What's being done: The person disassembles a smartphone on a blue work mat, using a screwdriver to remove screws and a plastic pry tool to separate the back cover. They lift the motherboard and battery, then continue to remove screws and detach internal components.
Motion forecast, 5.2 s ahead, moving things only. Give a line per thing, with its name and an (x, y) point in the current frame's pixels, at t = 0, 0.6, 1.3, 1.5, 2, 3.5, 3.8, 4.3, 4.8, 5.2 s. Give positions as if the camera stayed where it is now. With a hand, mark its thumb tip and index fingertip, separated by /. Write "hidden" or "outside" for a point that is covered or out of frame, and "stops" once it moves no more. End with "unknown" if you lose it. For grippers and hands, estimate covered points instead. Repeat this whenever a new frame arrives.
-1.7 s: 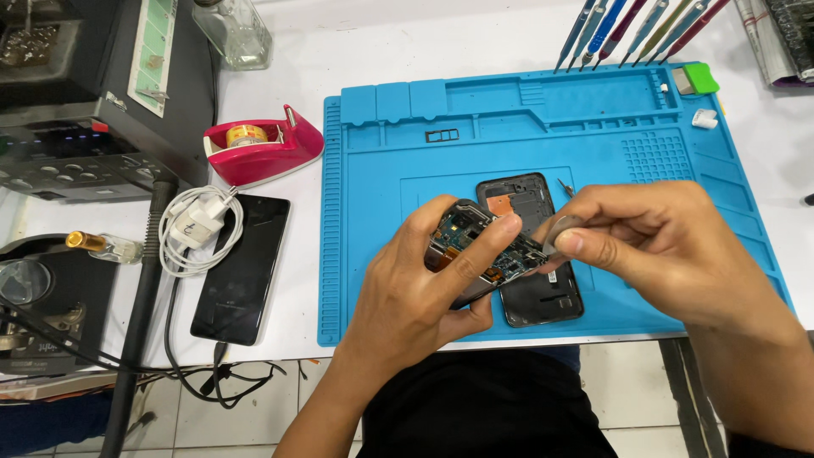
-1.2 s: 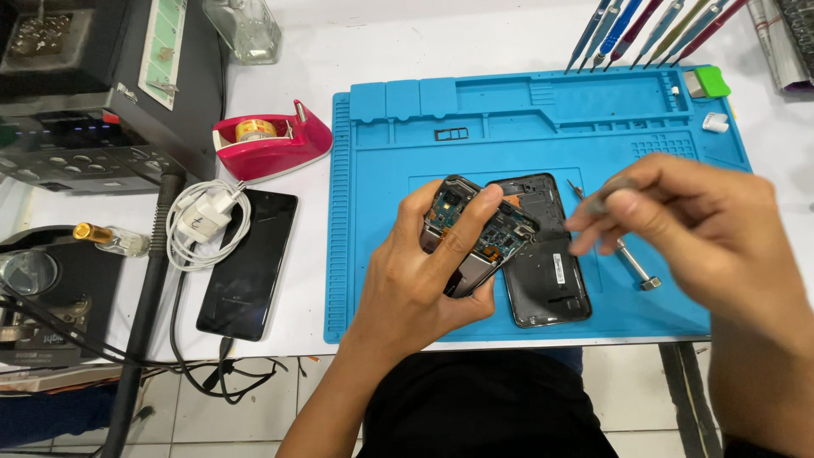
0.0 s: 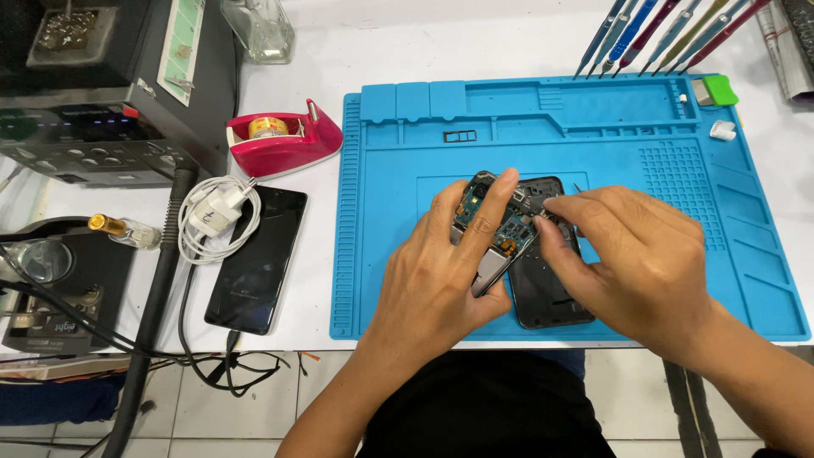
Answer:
opened smartphone with exposed board and battery: (483, 248) (477, 242) (455, 247) (458, 246) (465, 244) (479, 242) (475, 245) (468, 246) stops
black phone back cover: (546, 254) (546, 254) (542, 252) (539, 250) (546, 217) (540, 214) stops
thin black motherboard cover bracket: (525, 204) (589, 148) (547, 191) stops
left hand: (492, 276)/(510, 180) (497, 272)/(442, 151) (493, 266)/(412, 149) (498, 256)/(414, 150) (507, 241)/(421, 150) (475, 328)/(436, 315) (472, 326)/(427, 316) (464, 323)/(415, 310) (450, 331)/(413, 312) (456, 326)/(416, 315)
right hand: (546, 211)/(556, 212) (619, 171)/(630, 168) (577, 276)/(607, 279) (588, 266)/(607, 286) (588, 232)/(612, 250) (449, 156)/(436, 174) (448, 168)/(451, 177) (444, 169)/(454, 178) (465, 262)/(458, 265) (455, 266)/(460, 267)

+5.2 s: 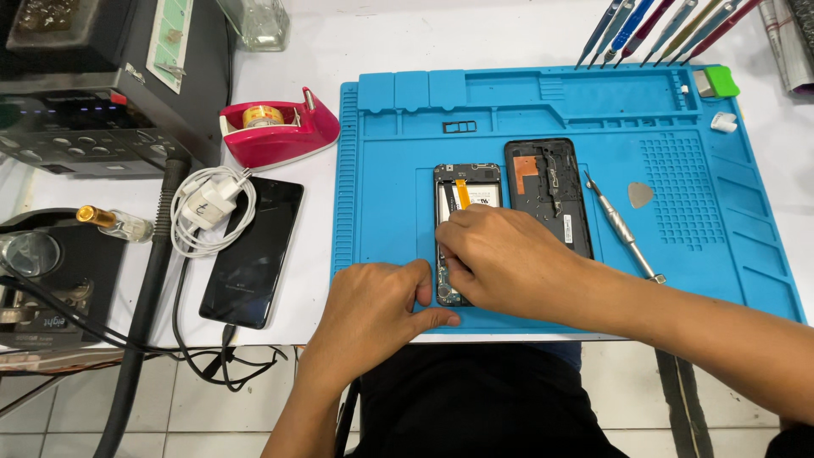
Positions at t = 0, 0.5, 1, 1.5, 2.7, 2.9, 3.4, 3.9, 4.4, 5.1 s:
silver precision screwdriver: (625, 232) (625, 232) (625, 232) (625, 232) (570, 126) (553, 128) (550, 128) (520, 136) (533, 128) (529, 135)
left hand: (459, 320)/(418, 308) (459, 319)/(420, 305) (461, 320)/(423, 300) (462, 322)/(421, 297) (483, 264)/(454, 201) stops
right hand: (457, 259)/(462, 260) (460, 261)/(466, 260) (459, 260)/(465, 261) (560, 181)/(547, 164) (569, 128)/(572, 123) (549, 129)/(555, 124) (547, 131)/(551, 130) (533, 126)/(532, 149) (515, 161)/(513, 129) (506, 130)/(519, 140)

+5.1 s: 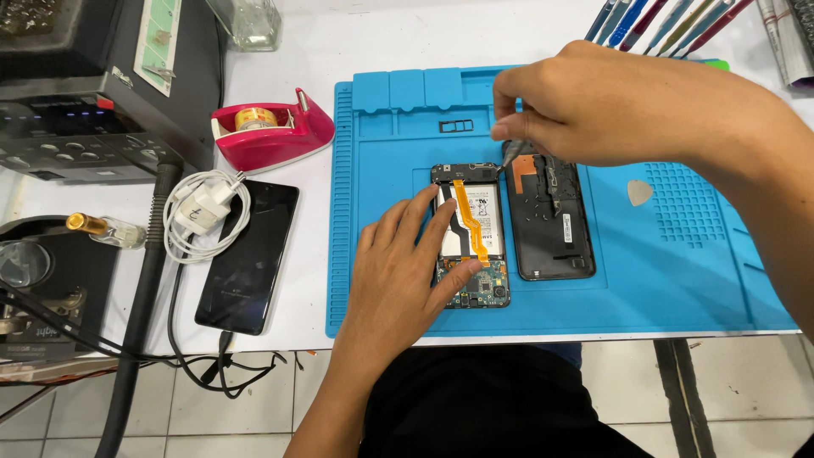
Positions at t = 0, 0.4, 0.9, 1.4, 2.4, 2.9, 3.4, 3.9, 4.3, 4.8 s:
silver precision screwdriver: (525, 135) (533, 128) (533, 135) (541, 131) (570, 135) (567, 139) (629, 191) (599, 134) (541, 126) (532, 123)
left hand: (478, 261)/(449, 202) (477, 260)/(448, 201) (477, 260)/(448, 201) (476, 260)/(449, 202) (474, 241)/(454, 195) (472, 241)/(452, 195) (548, 244)/(532, 238) (519, 241)/(518, 218) (490, 242)/(491, 215) (489, 243)/(490, 215)
right hand: (502, 129)/(516, 139) (535, 136)/(512, 141) (514, 137)/(519, 138) (531, 146)/(510, 141) (566, 142)/(552, 147) (559, 150)/(544, 150) (617, 197)/(608, 197) (579, 149)/(581, 140) (533, 128)/(532, 128) (528, 127)/(527, 126)

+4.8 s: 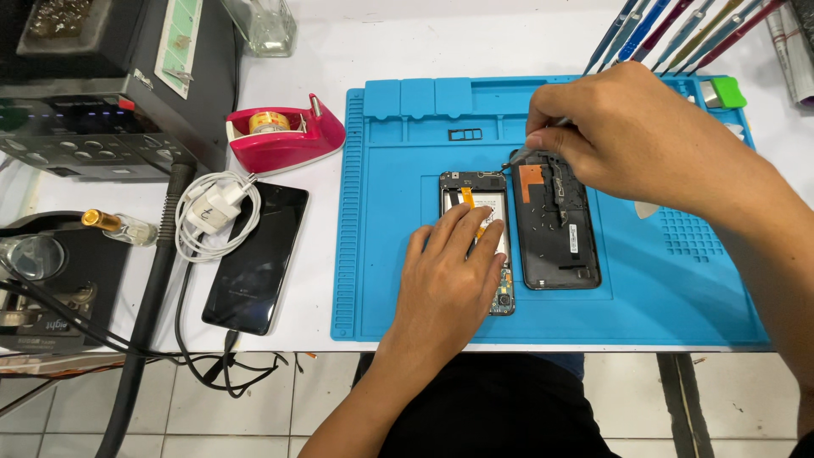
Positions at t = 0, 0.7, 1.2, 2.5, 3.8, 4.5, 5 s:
silver precision screwdriver: (544, 136) (524, 136) (525, 138) (539, 130) (557, 138) (565, 137) (567, 140)
right hand: (539, 138)/(538, 138) (507, 132)/(536, 133) (529, 123)/(526, 142) (541, 135)/(520, 139) (554, 143)/(541, 151) (560, 148)/(544, 149) (560, 150)/(549, 149)

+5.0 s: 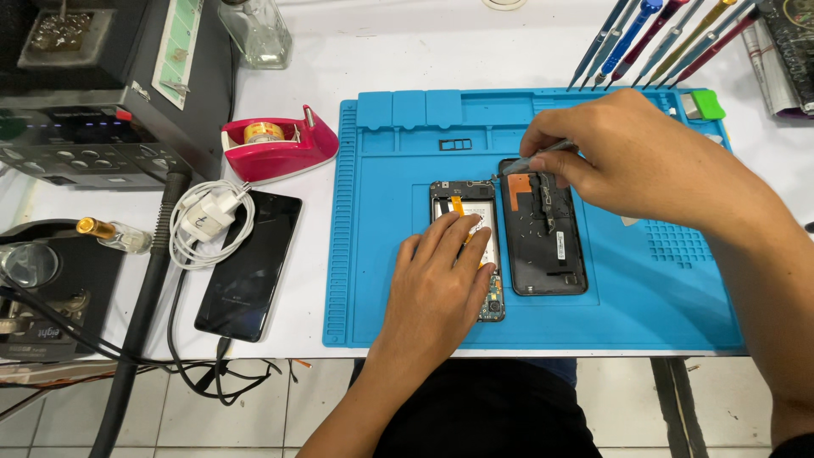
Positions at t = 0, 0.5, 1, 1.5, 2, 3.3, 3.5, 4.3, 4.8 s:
silver precision screwdriver: (549, 151) (608, 168) (649, 238) (597, 169) (521, 159) (498, 170) (496, 168) (471, 184) (496, 160)
left hand: (488, 264)/(487, 231) (489, 260)/(490, 227) (545, 269)/(542, 263) (491, 264)/(486, 232) stops
right hand: (543, 160)/(533, 159) (591, 184)/(582, 170) (639, 248)/(623, 238) (589, 180)/(585, 167) (523, 159)/(513, 163) (510, 164)/(511, 179) (509, 162)/(507, 176) (520, 183)/(502, 192) (493, 157)/(492, 169)

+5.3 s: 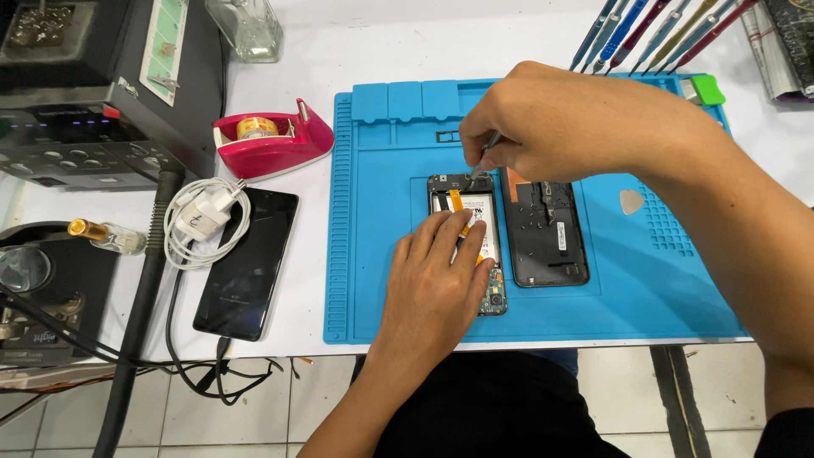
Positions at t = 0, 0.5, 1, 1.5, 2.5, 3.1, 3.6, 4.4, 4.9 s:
silver precision screwdriver: (490, 144) (487, 150) (496, 144) (500, 147) (512, 146) (564, 153) (630, 160) (463, 147) (460, 146)
left hand: (488, 256)/(481, 223) (486, 257)/(480, 225) (486, 257)/(480, 224) (488, 256)/(481, 225) (487, 258)/(480, 225) (482, 250)/(478, 223) (530, 250)/(533, 240) (467, 253)/(466, 229) (466, 252)/(465, 227)
right hand: (491, 154)/(488, 171) (494, 156)/(494, 171) (470, 172)/(503, 162) (494, 155)/(490, 169) (480, 176)/(485, 143) (561, 161)/(547, 167) (617, 158)/(607, 161) (463, 146)/(457, 150) (457, 145)/(453, 149)

